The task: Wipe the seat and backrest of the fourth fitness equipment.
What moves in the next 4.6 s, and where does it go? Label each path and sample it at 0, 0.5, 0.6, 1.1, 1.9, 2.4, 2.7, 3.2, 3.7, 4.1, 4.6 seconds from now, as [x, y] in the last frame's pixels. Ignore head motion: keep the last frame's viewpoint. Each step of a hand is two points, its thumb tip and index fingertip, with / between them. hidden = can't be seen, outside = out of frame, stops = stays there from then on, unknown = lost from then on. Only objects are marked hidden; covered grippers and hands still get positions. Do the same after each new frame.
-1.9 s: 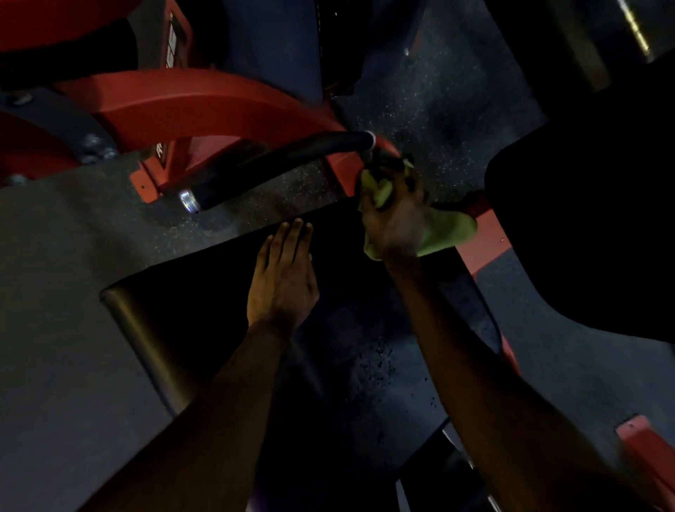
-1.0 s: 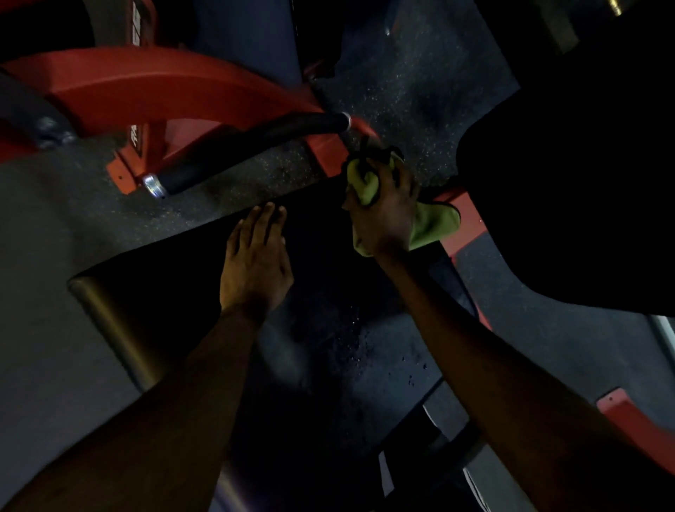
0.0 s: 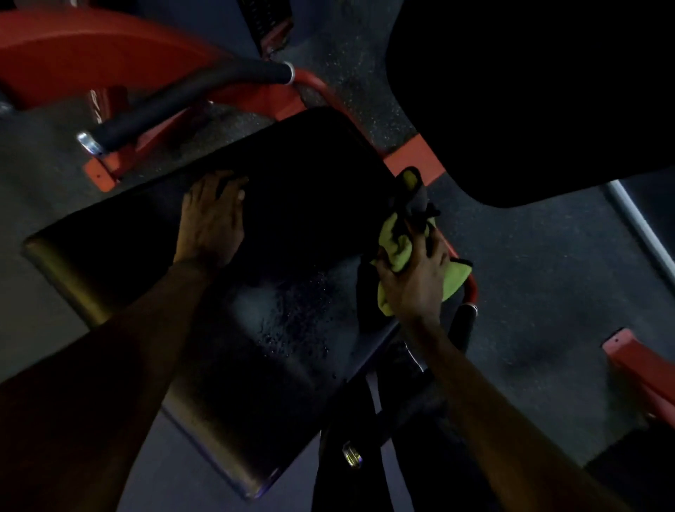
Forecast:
green and grey cleaning cloth: [413, 253] [400, 231] [404, 236] [399, 230] [391, 253] [343, 232] [354, 303] [343, 323] [367, 325] [342, 358] [315, 394]
left hand: [235, 198]/[237, 183] [277, 258]/[266, 229] [277, 258]/[266, 230] [280, 254]/[266, 232] [267, 262]/[247, 241] [252, 330]/[223, 311] [250, 332]/[222, 315] [251, 408]/[217, 402] [238, 437]/[200, 429] [235, 451]/[197, 444] [229, 468]/[199, 448]
right hand: [377, 257]/[410, 222] [362, 238]/[380, 199] [371, 256]/[392, 215] [363, 237]/[384, 198] [353, 273]/[361, 228] [319, 261]/[315, 221] [346, 340]/[324, 304] [339, 366]/[314, 338] [385, 360]/[349, 356] [364, 388]/[319, 397] [336, 433]/[293, 447]

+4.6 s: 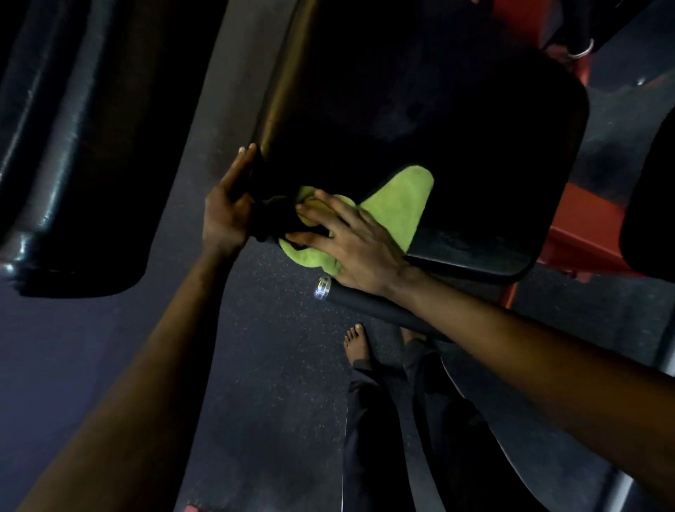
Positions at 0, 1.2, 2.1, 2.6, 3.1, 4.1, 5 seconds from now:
green and grey cleaning cloth: [353, 222] [349, 224] [335, 222] [388, 143] [361, 185] [311, 125] [383, 74]
left hand: [254, 186]/[253, 153] [217, 242]/[229, 217] [192, 223]/[224, 211] [242, 206]/[231, 204] [250, 189]/[237, 191] [252, 170]/[234, 160] [258, 158]/[249, 168]
right hand: [327, 265]/[302, 228] [325, 253]/[311, 217] [325, 257]/[297, 227] [357, 155]/[351, 115] [334, 220]/[318, 175] [274, 164]/[258, 146] [350, 83]/[355, 47]

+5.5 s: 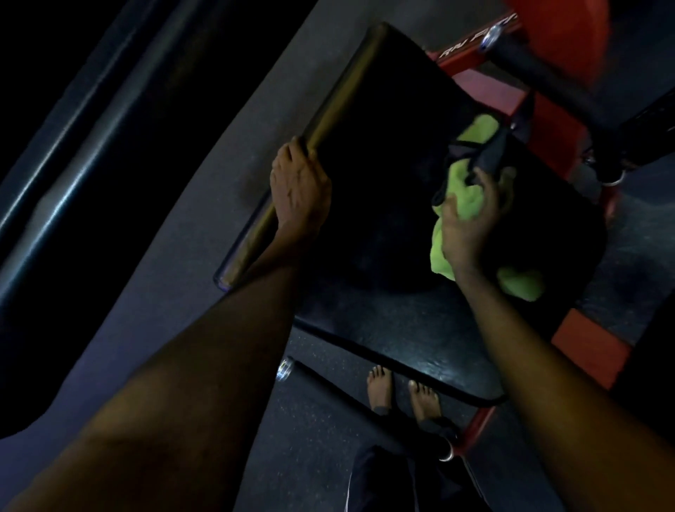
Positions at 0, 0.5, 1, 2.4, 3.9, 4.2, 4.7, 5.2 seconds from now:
green and grey cleaning cloth: [475, 209] [450, 172] [427, 131] [407, 95] [450, 104] [505, 166] [516, 172] [481, 226]
left hand: [307, 156]/[298, 148] [310, 152]/[297, 141] [302, 155]/[296, 142] [316, 149]/[296, 140] [365, 106]/[359, 73] stops
right hand: [448, 197]/[472, 173] [419, 156]/[430, 128] [388, 119]/[398, 91] [367, 86]/[374, 60] [419, 63]/[430, 51] [474, 149]/[492, 129] [495, 161]/[516, 139] [442, 218]/[464, 189]

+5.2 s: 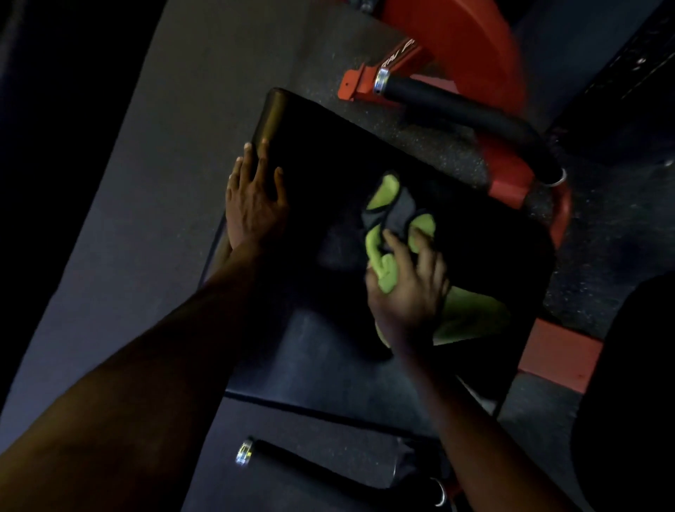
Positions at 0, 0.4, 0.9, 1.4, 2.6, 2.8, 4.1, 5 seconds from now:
green and grey cleaning cloth: [413, 269] [446, 211] [478, 246] [490, 302] [444, 392] [417, 414] [318, 398] [445, 430]
left hand: [276, 172]/[260, 143] [340, 224]/[332, 196] [340, 237]/[331, 204] [266, 284]/[252, 253] [220, 362]/[192, 337] [213, 366]/[188, 338] [195, 388]/[177, 362] [304, 415]/[225, 389]
right hand: [374, 267]/[390, 235] [406, 200]/[417, 171] [440, 215]/[462, 192] [467, 270]/[504, 249] [418, 410]/[428, 367] [395, 436]/[379, 396] [323, 435]/[282, 413] [434, 463]/[425, 419]

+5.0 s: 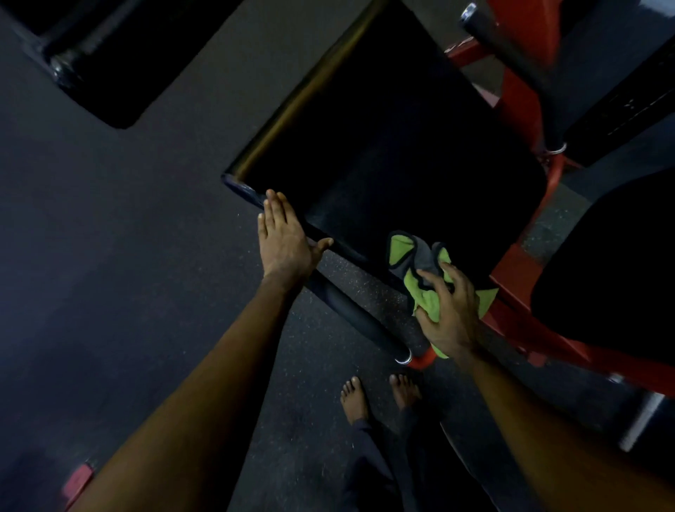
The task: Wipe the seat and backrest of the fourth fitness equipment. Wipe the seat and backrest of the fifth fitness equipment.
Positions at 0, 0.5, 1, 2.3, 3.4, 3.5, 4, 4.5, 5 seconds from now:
green and grey cleaning cloth: [435, 287] [460, 295] [414, 80] hidden hidden hidden hidden hidden hidden
left hand: [331, 238]/[276, 195] [321, 214]/[302, 192] [111, 103]/[140, 57] unknown
right hand: [416, 315]/[421, 277] [456, 260]/[460, 239] [398, 5]/outside unknown

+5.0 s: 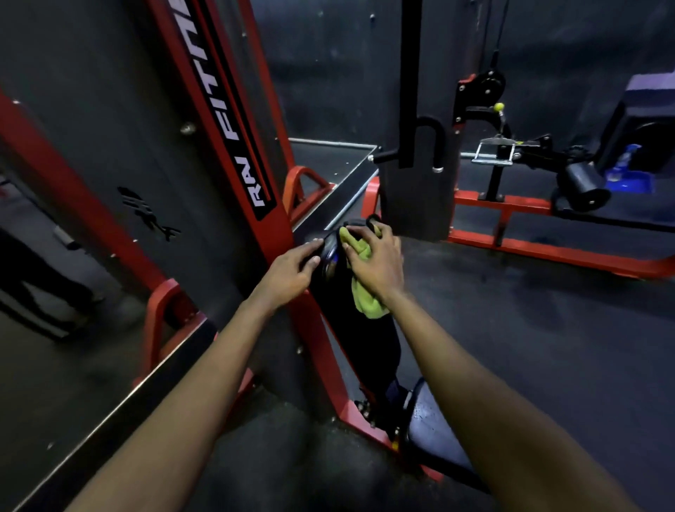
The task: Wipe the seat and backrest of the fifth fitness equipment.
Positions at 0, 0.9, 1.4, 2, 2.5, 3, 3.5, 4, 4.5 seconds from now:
green and grey cleaning cloth: [364, 269] [369, 262] [371, 274] [354, 302] [343, 302] [351, 327] [348, 307] [367, 281] [373, 280]
left hand: [315, 259]/[320, 241] [314, 260]/[318, 240] [312, 265]/[319, 244] [305, 239]/[320, 250] [287, 232]/[320, 247] [303, 242]/[320, 244] [316, 265]/[317, 245] [322, 259]/[319, 245] [332, 257]/[322, 242]
right hand: [344, 243]/[348, 228] [352, 247]/[356, 233] [355, 268]/[355, 246] [342, 306]/[339, 286] [327, 305]/[325, 283] [339, 339]/[336, 325] [345, 285]/[349, 257] [354, 265]/[346, 239] [363, 255]/[359, 232]

